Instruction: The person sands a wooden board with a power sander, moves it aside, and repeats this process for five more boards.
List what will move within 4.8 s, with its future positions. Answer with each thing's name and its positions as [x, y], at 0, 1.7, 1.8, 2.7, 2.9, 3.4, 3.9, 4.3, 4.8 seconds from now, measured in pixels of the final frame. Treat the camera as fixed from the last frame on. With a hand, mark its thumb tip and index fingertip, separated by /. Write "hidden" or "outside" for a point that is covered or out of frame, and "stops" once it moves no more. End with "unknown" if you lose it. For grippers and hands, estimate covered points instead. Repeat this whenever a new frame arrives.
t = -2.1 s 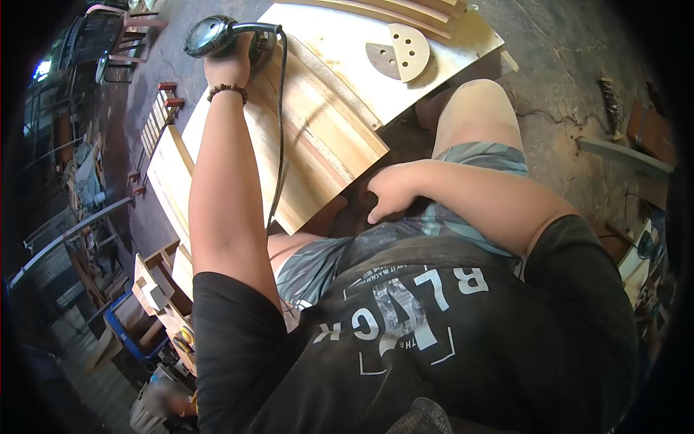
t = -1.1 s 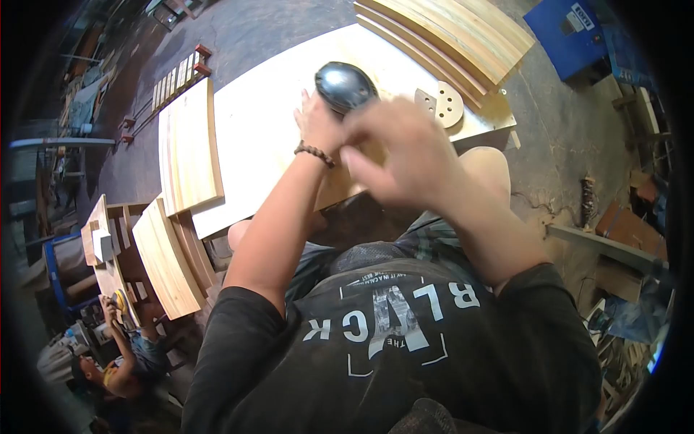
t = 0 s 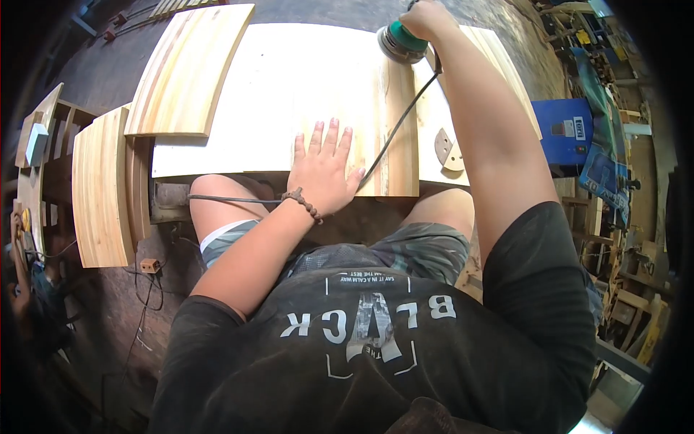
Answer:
green and black power sander: [403, 39] [374, 74] [375, 54] [381, 93] [382, 104] [367, 170] [361, 145] [341, 165] [349, 50]
striped wooden board: [358, 114] [357, 120] [358, 117] [366, 121] [368, 128] [349, 125] [344, 119] stops
left hand: [359, 170]/[345, 129] [311, 136]/[299, 108] [312, 136]/[300, 108] [313, 136]/[294, 107] [325, 163]/[285, 125] [287, 163]/[270, 153] [277, 160]/[305, 179] [267, 150]/[311, 170] [266, 150]/[309, 173]
right hand: [406, 15]/outside [383, 55]/[385, 30] [383, 39]/[386, 17] unknown

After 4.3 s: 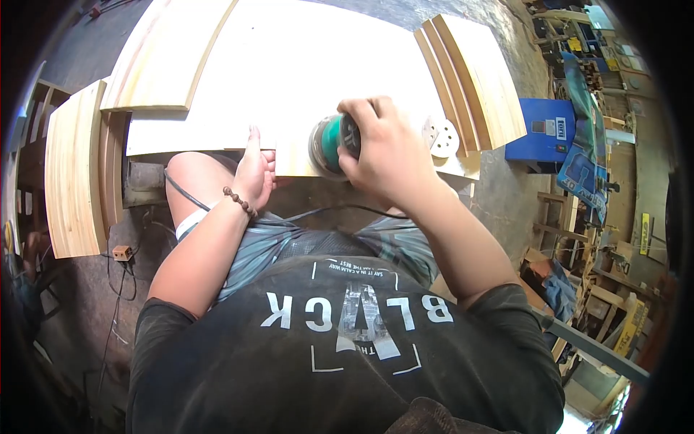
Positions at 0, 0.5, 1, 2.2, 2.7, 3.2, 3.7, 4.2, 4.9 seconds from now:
green and black power sander: [334, 142] [347, 28] [328, 3] [290, 134] [284, 141] [285, 158] [300, 157] [334, 149] [338, 92]
striped wooden board: [334, 91] [328, 94] [328, 92] [342, 96] [340, 100] [348, 105] stops
left hand: [251, 126]/[295, 149] [249, 126]/[292, 152] [250, 125]/[292, 155] [224, 135]/[287, 150] [217, 140]/[284, 149] [210, 148]/[266, 152] [219, 147]/[264, 153] [243, 147]/[265, 152] [232, 213]/[219, 193]
right hand: [351, 144]/[347, 107] [356, 6]/outside outside [300, 119]/[291, 89] [299, 125]/[288, 95] [296, 144]/[287, 114] [317, 145]/[307, 108] [347, 141]/[345, 107] [350, 78]/[351, 46]

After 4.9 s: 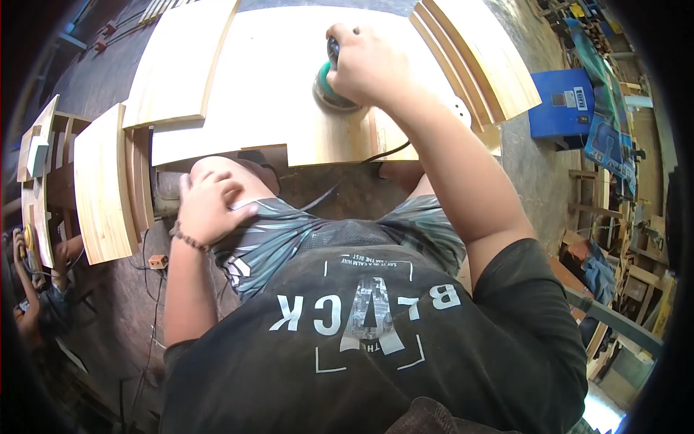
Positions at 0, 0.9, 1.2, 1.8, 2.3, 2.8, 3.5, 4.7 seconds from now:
green and black power sander: [333, 80] [337, 29] [341, 9] [346, 22] [354, 77] [371, 146] [391, 91] [386, 40]
striped wooden board: [343, 92] [346, 86] [345, 83] [340, 83] [342, 79] stops
left hand: [250, 205]/[238, 188] [286, 162]/[290, 163] [291, 168]/[307, 157] [301, 153]/[301, 160] [298, 146]/[295, 158] [296, 158]/[283, 137] [344, 127]/[318, 89] [474, 136]/[460, 124]
right hand: [341, 65]/[337, 36] [336, 2]/outside outside outside [365, 58]/[359, 26] [383, 134]/[379, 97] [402, 73]/[402, 47] [398, 14]/outside

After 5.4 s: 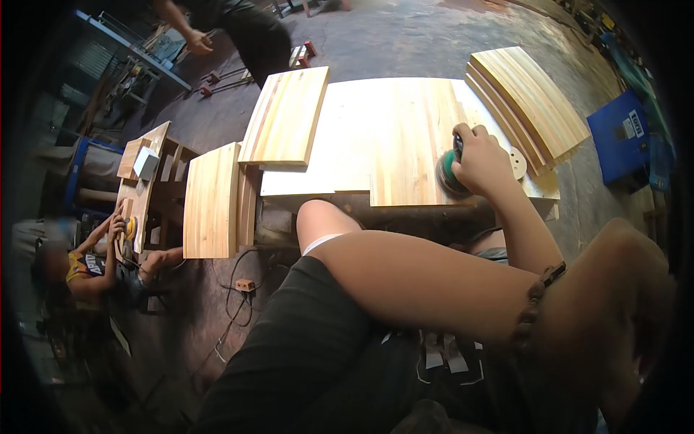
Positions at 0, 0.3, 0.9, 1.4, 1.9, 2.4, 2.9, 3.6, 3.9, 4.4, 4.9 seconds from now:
green and black power sander: [453, 169] [449, 166] [453, 172] [453, 178] [455, 138] [450, 101] [446, 78] [453, 105] [457, 142] [451, 179] [434, 162]
striped wooden board: [419, 141] [419, 141] [419, 141] [419, 141] [424, 147] [428, 152] [420, 154] [416, 147] [416, 143] stops
right hand: [462, 160]/[460, 133] [458, 154]/[456, 129] [462, 164]/[459, 135] [462, 175]/[461, 149] [463, 123]/[460, 102] [450, 83]/[452, 64] [445, 61]/[451, 46] [455, 90]/[458, 72] [463, 130]/[462, 112] [459, 179]/[457, 153] [443, 158]/[439, 134]

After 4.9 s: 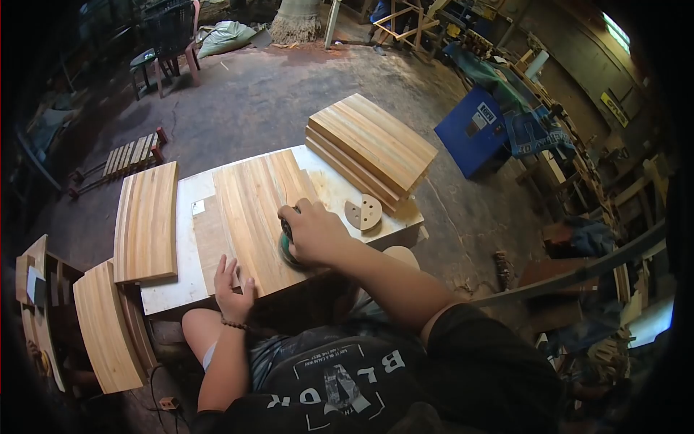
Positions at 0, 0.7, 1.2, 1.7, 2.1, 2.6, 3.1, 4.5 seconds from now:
green and black power sander: [290, 245] [274, 194] [267, 166] [262, 159] [250, 166] [260, 190] [278, 243] [273, 221]
striped wooden board: [268, 219] [272, 231] [273, 232] [273, 235] [270, 235] [271, 231] [268, 221] [269, 220]
left hand: [247, 279]/[232, 260] [235, 271]/[229, 262] stops
right hand: [297, 238]/[288, 216] [273, 177]/[272, 156] [263, 149]/[265, 130] [257, 143]/[260, 124] [246, 148]/[248, 129] [257, 173]/[253, 154] [281, 237]/[271, 213] [273, 207]/[264, 185]

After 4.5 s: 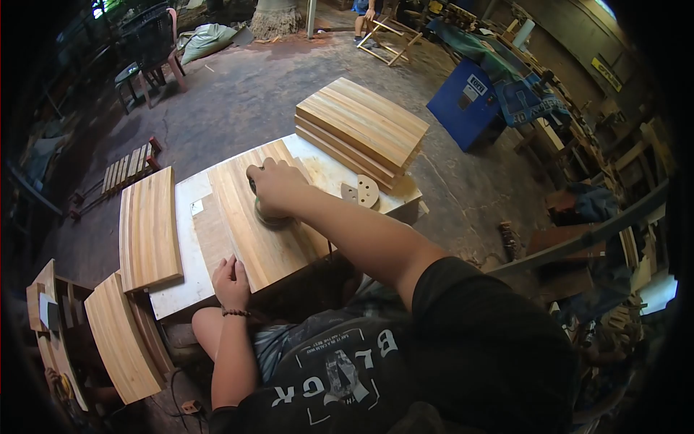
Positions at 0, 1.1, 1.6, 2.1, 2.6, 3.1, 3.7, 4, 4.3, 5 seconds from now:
green and black power sander: [269, 210] [269, 241] [250, 199] [244, 164] [234, 159] [229, 169] [246, 212] [251, 237] [257, 253] [243, 273]
left hand: [238, 263]/[234, 256] [238, 259]/[233, 254] [231, 244]/[227, 245] [232, 244]/[229, 246] [231, 244]/[228, 246] [232, 244]/[229, 246] [226, 244]/[226, 247] [225, 245]/[225, 248] [226, 247]/[225, 248] [203, 251]/[202, 242]
right hand: [267, 197]/[257, 177] [272, 237]/[258, 214] [247, 186]/[238, 166] [235, 149]/[235, 130] [224, 145]/[224, 124] [220, 156]/[217, 136] [241, 197]/[235, 177] [252, 224]/[242, 204] [261, 248]/[248, 225] [248, 270]/[233, 251]

